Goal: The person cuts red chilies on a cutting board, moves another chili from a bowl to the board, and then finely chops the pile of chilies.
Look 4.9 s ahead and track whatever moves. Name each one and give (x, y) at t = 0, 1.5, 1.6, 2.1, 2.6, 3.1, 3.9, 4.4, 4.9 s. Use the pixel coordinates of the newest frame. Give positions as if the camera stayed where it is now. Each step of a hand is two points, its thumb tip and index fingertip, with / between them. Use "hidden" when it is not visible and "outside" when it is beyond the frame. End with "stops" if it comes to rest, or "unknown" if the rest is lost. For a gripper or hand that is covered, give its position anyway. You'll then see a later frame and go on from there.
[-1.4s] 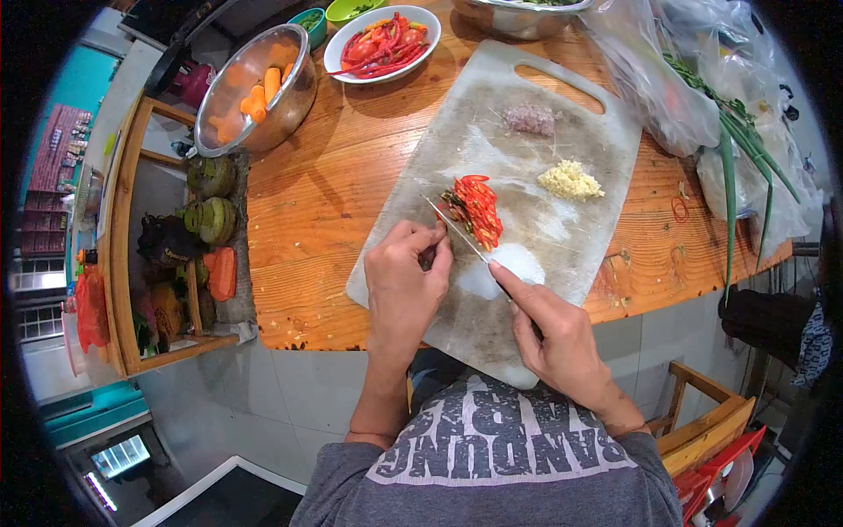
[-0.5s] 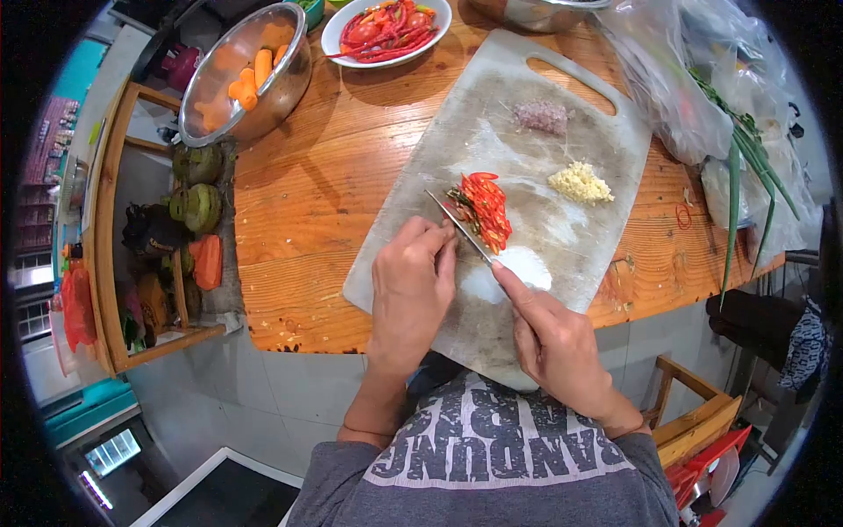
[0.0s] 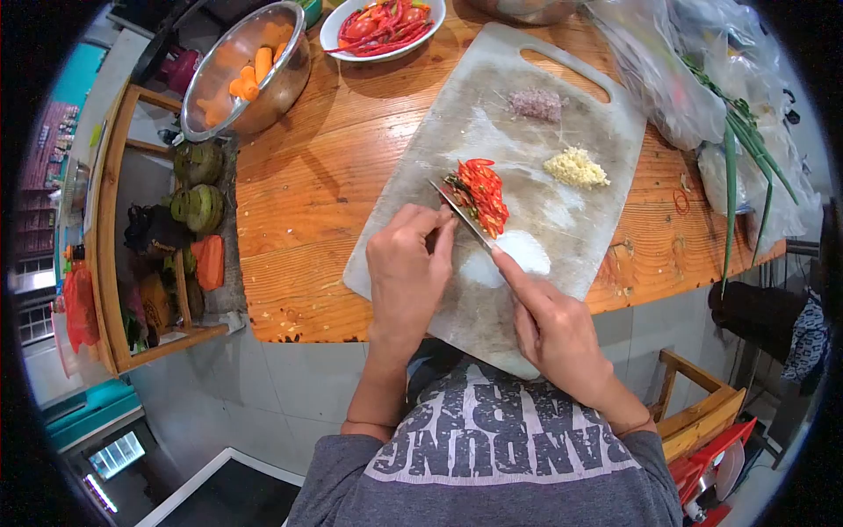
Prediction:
black-handled kitchen knife: (481, 236) (473, 228) (486, 242) (493, 240) (479, 230) (496, 253) (485, 236) (459, 218) (488, 240)
right hand: (515, 307)/(499, 248) (512, 298)/(490, 239) (529, 311)/(508, 254) (533, 304)/(515, 249) (521, 298)/(498, 241) (535, 318)/(521, 260) (525, 307)/(506, 250) (499, 291)/(477, 231) (525, 304)/(510, 247)

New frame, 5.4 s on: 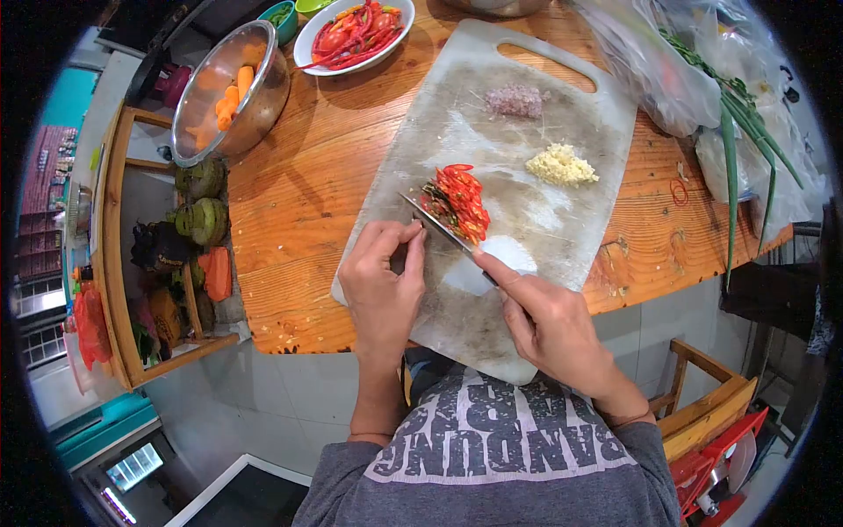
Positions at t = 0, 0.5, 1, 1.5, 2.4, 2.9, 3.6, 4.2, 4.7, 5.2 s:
black-handled kitchen knife: (460, 244) (452, 249) (433, 235) (473, 266) (461, 256) (456, 260) (470, 260) (462, 254) (482, 275) (474, 269)
right hand: (506, 303)/(483, 248) (501, 311)/(473, 256) (489, 303)/(451, 246) (520, 326)/(493, 272) (505, 325)/(480, 263) (512, 330)/(475, 273) (524, 323)/(492, 273) (507, 318)/(483, 258) (537, 329)/(508, 284) (518, 321)/(493, 268)

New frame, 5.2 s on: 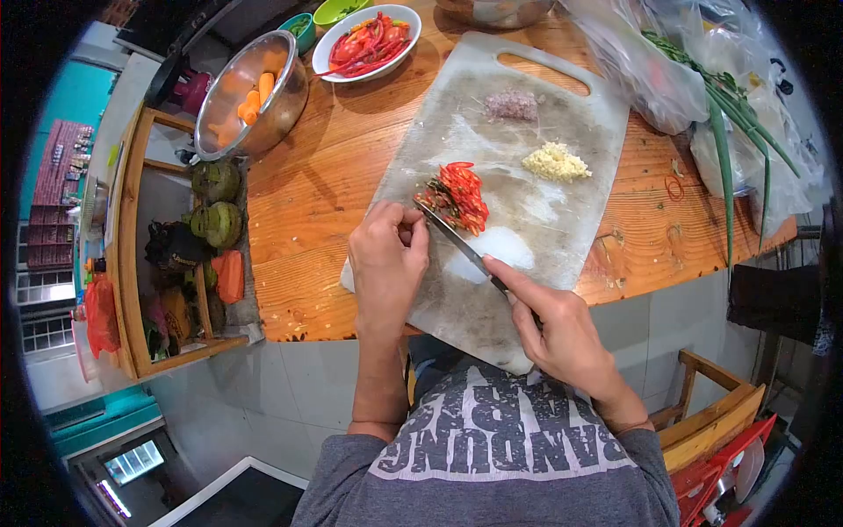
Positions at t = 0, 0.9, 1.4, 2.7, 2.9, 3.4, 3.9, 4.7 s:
black-handled kitchen knife: (473, 254) (488, 263) (480, 253) (586, 239) (604, 199) (618, 187) stops
left hand: (418, 222)/(414, 219) (416, 215)/(411, 212) (366, 207)/(370, 194) (426, 204)/(418, 202) (426, 188)/(417, 185) (368, 97)/(356, 98) (364, 33)/(367, 32) (356, 33)/(356, 27)
right hand: (516, 306)/(490, 253) (532, 312)/(510, 265) (518, 288)/(496, 253) (602, 272)/(606, 242) (622, 251)/(619, 221) (624, 242)/(621, 216) (621, 239)/(621, 211) (618, 237)/(618, 211)

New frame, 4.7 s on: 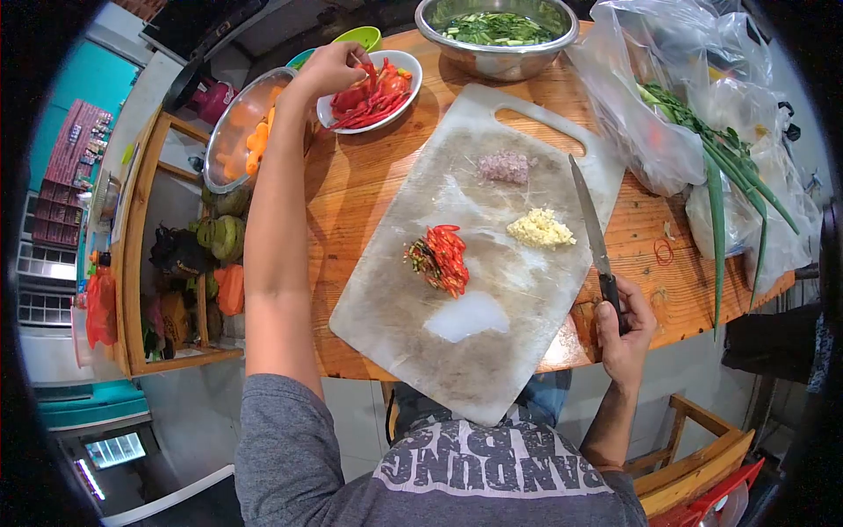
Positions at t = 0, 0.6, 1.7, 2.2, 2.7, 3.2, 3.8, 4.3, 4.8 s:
left hand: (362, 78)/(363, 71) (371, 87)/(360, 82) (356, 36)/(362, 48) (357, 65)/(355, 59) (376, 82)/(363, 79) (362, 78)/(367, 61) (342, 128)/(362, 112) (202, 308)/(183, 289) (337, 137)/(348, 128)

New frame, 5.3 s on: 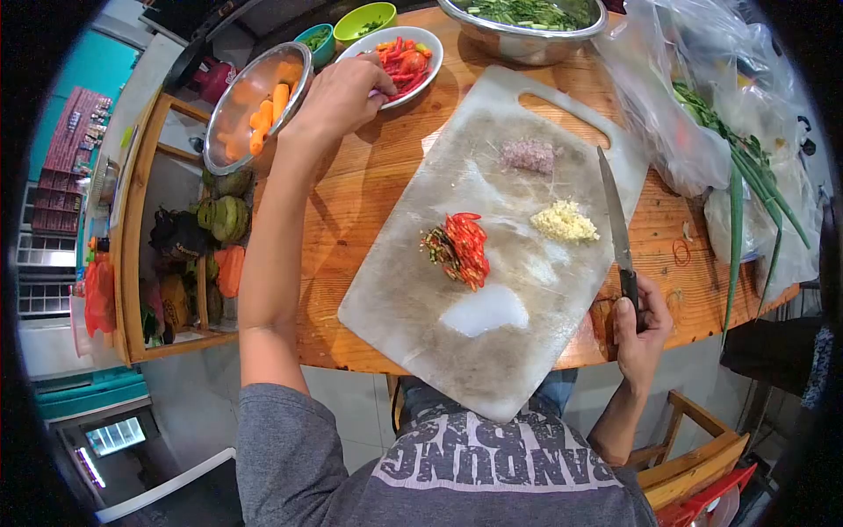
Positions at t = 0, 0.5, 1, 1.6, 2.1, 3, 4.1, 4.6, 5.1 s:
black-handled kitchen knife: (622, 248) (621, 248) (619, 248) (619, 247) (624, 243) (629, 247) (464, 304) stops
long thin red chili: hidden (363, 41) (374, 85) (370, 23) (357, 48) (353, 137) (430, 290) (432, 293) (429, 286)
left hand: (379, 93)/(388, 83) (362, 51)/(367, 50) (378, 97)/(383, 84) (369, 35)/(361, 30) (371, 54)/(360, 48) (344, 155)/(350, 128) (433, 303)/(433, 272) (435, 303)/(435, 278) (434, 296)/(431, 268)
right hand: (617, 302)/(621, 277) (617, 300)/(622, 274) (616, 300)/(621, 272) (615, 301)/(620, 274) (619, 297)/(624, 268) (624, 300)/(635, 265) (492, 363)/(475, 318) (490, 375)/(465, 323) (490, 366)/(473, 311)

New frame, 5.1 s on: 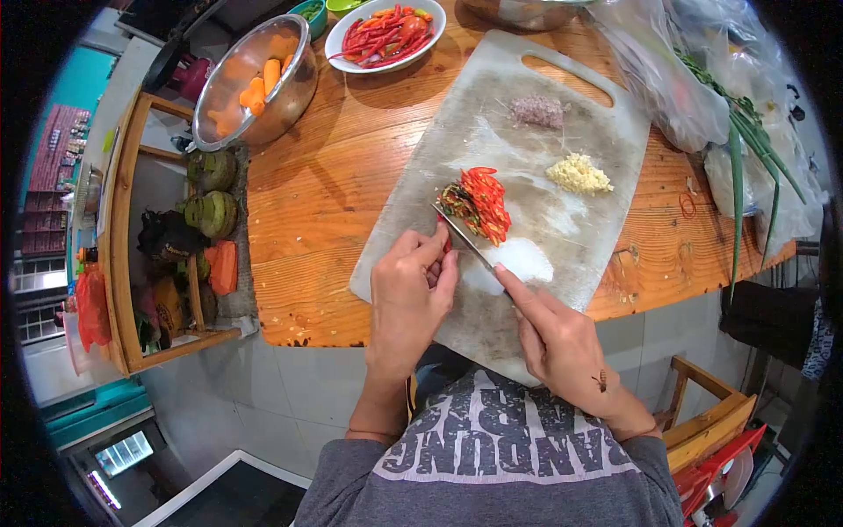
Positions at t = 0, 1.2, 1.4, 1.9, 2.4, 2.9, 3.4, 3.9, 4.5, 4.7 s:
black-handled kitchen knife: (485, 260) (481, 253) (480, 253) (457, 241) (513, 260) (350, 361) (469, 248) (473, 249) (472, 249) (482, 252)
long thin red chili: (447, 246) (451, 265) (451, 265) (446, 261) (409, 251) (428, 250) (429, 250) (441, 244) (432, 237) (447, 247)
left hand: (454, 256)/(449, 226) (496, 364)/(506, 331) (441, 263)/(429, 239) (455, 257)/(454, 239) (414, 255)/(405, 248) (432, 259)/(418, 231) (435, 262)/(428, 227) (449, 255)/(446, 225) (437, 246)/(431, 215) (453, 253)/(449, 222)
right hand: (519, 325)/(501, 265) (517, 319)/(498, 266) (522, 314)/(496, 267) (504, 312)/(475, 253) (547, 318)/(527, 268) (440, 394)/(365, 361) (509, 302)/(486, 250) (510, 312)/(488, 258) (511, 318)/(484, 262) (524, 311)/(498, 255)

